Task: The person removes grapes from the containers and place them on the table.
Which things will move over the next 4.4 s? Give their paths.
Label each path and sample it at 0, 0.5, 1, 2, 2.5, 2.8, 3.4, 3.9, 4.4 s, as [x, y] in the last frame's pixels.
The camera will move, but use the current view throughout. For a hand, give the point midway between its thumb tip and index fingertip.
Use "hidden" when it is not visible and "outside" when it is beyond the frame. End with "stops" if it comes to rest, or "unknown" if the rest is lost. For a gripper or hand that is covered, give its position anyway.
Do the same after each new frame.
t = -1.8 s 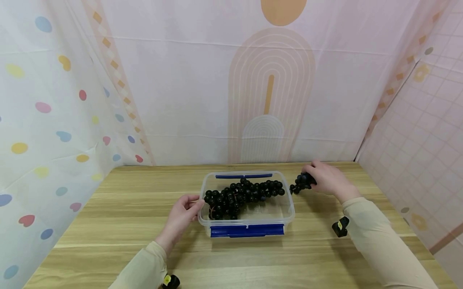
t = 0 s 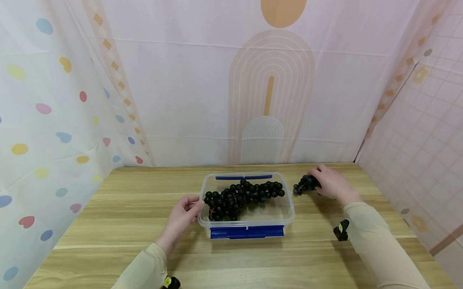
right hand: [300, 181] [302, 181] [304, 179] [304, 176] [304, 175] [303, 175] [301, 173] [298, 173] [293, 172]

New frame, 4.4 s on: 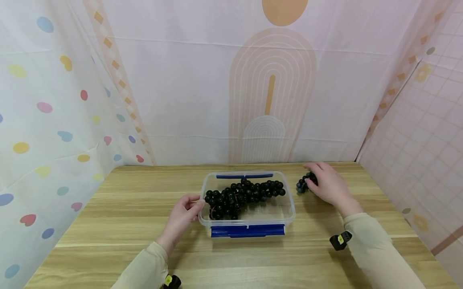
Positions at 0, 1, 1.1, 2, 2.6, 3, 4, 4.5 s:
right hand: [294, 172] [276, 175] [274, 176] [257, 187] [247, 193] [241, 195] [240, 188] unknown

